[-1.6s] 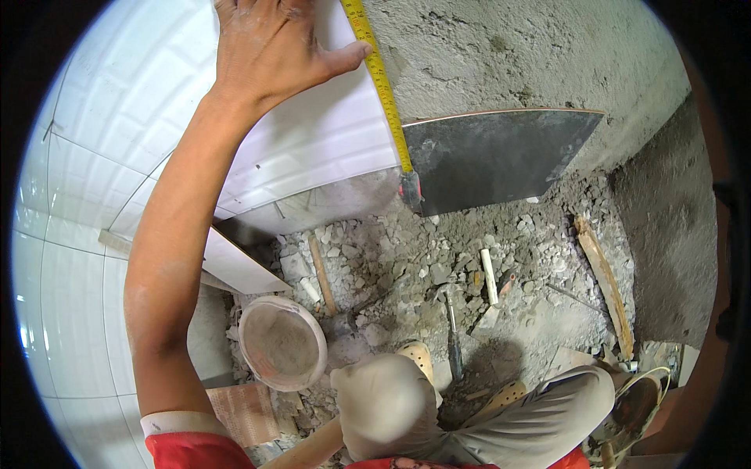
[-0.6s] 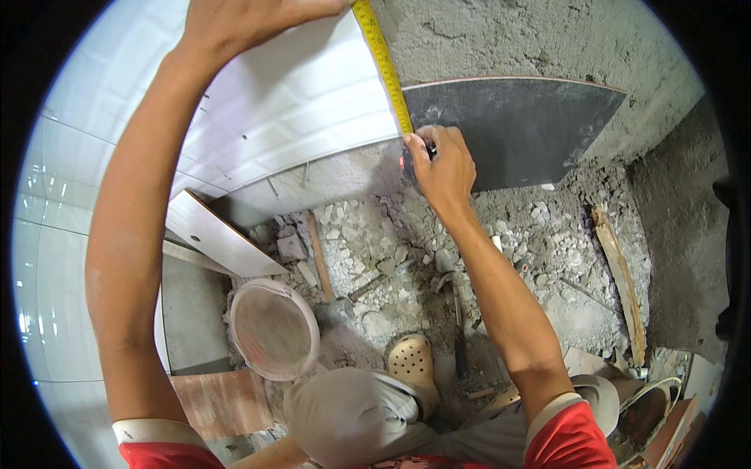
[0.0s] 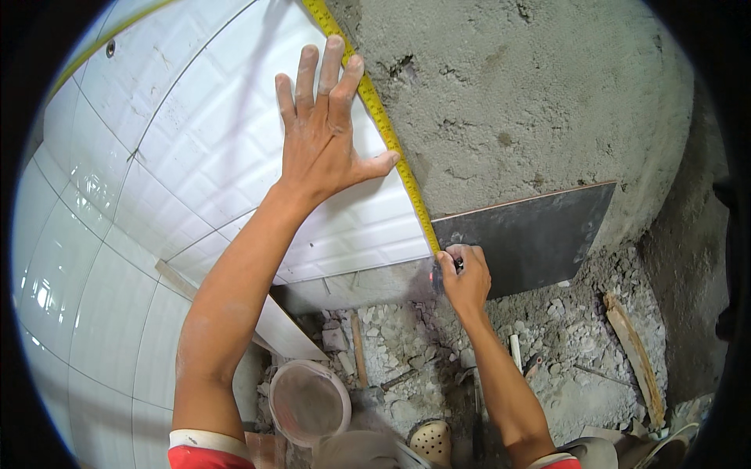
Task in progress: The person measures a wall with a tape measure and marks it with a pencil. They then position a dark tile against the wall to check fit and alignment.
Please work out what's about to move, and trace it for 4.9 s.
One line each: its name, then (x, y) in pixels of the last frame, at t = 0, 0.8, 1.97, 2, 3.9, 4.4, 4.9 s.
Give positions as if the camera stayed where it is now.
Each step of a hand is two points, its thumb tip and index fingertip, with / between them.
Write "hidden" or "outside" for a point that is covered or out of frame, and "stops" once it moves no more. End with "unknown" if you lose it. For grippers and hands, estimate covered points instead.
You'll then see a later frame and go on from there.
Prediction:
tape measure with yellow blade: (438, 274) (446, 279) (444, 280) (445, 280) (435, 252) (431, 271) (444, 260)
dark green pencil: (458, 265) (520, 392) (516, 396) (518, 394) (449, 251) (452, 251) (458, 273)

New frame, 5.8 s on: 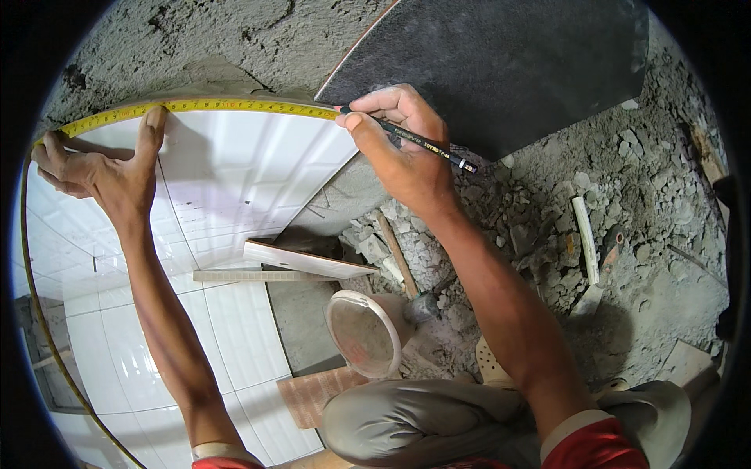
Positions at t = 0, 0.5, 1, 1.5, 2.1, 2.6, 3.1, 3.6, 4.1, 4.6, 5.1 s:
dark green pencil: (408, 137) (408, 129) (413, 116) stops

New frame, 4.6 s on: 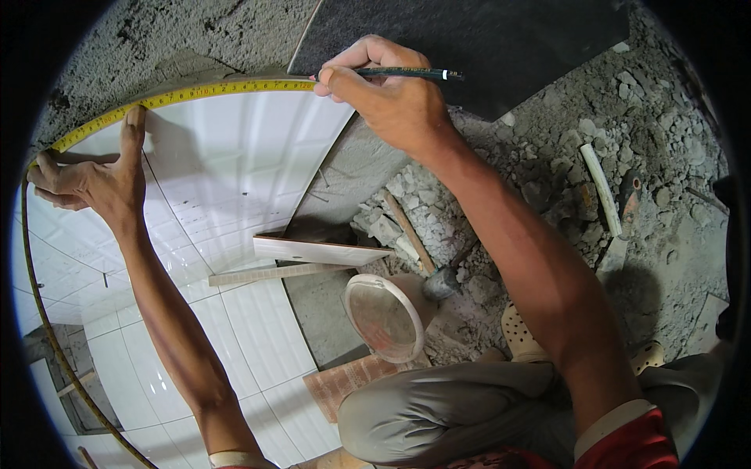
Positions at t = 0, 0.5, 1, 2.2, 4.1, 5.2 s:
tape measure with yellow blade: (268, 86) (268, 86) (266, 85) (352, 141) hidden hidden
dark green pencil: (390, 72) (390, 72) (386, 69) (426, 138) hidden hidden
left hand: (149, 113)/(58, 146) (150, 113)/(58, 145) (151, 116)/(58, 148) (146, 96)/(47, 147) (64, 367)/(46, 340) unknown
right hand: (326, 78)/(330, 80) (330, 78)/(332, 77) (324, 76)/(328, 75) (378, 144)/(413, 98) unknown

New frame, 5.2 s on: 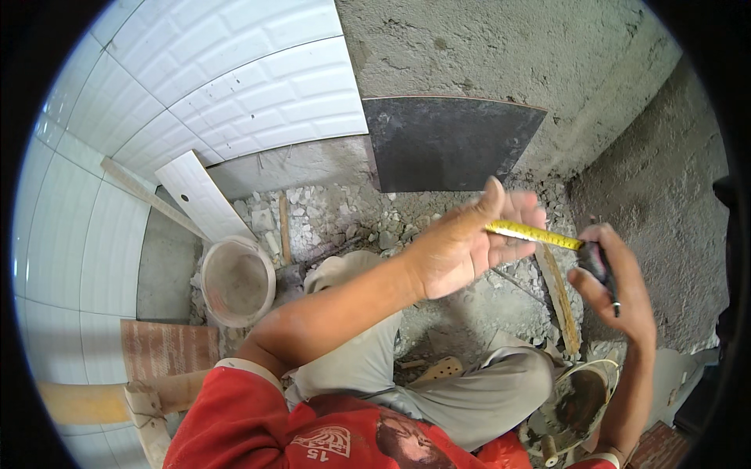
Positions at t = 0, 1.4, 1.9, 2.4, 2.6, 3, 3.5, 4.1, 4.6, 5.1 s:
tape measure with yellow blade: (595, 263) (540, 294) (585, 237) (567, 262) (566, 266) (562, 251) (567, 261) stops
dark green pencil: (610, 285) hidden hidden hidden hidden hidden (524, 180) (526, 179) (573, 173) (646, 86)
large dark grey tile: (449, 143) (449, 143) (449, 143) (449, 143) (449, 143) (449, 143) (449, 139) (451, 140) (470, 116) (486, 28)
left hand: (480, 178)/(529, 204) (401, 228)/(475, 216) (383, 216)/(415, 219) (355, 196)/(370, 197) (364, 174)/(378, 179) (361, 160)/(355, 162) (385, 162)/(367, 164) (383, 152)/(367, 168) (392, 128)/(382, 145) outside/(345, 13)
right hand: (577, 276)/(592, 242) (532, 302)/(544, 287) (576, 246)/(588, 241) (570, 263)/(580, 257) (567, 268)/(579, 261) (568, 248)/(578, 246) (522, 160)/(525, 159) (518, 158)/(524, 161) (561, 145)/(562, 147) (628, 38)/(624, 42)

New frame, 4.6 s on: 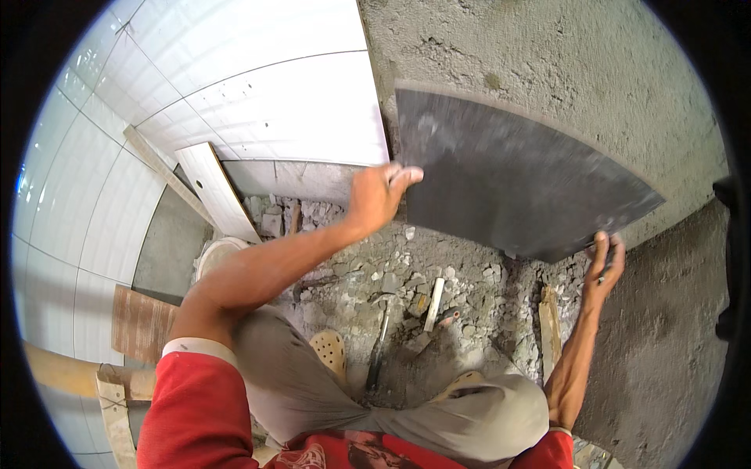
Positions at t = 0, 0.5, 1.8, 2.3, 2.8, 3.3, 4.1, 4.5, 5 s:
dark green pencil: (608, 269) (717, 196) (684, 188) (672, 158) (667, 147) (668, 145) (666, 142) (666, 139) (660, 142)
large dark grey tile: (510, 182) (554, 79) (540, 83) (532, 82) (529, 77) (529, 77) (527, 76) (526, 72) (529, 43)
left hand: (418, 174)/(404, 189) outside/(374, 26) (438, 131)/(430, 148) (431, 126)/(426, 142) (430, 123)/(429, 140) (431, 122)/(427, 139) (431, 122)/(429, 141) (429, 123)/(428, 143) (430, 125)/(421, 149)

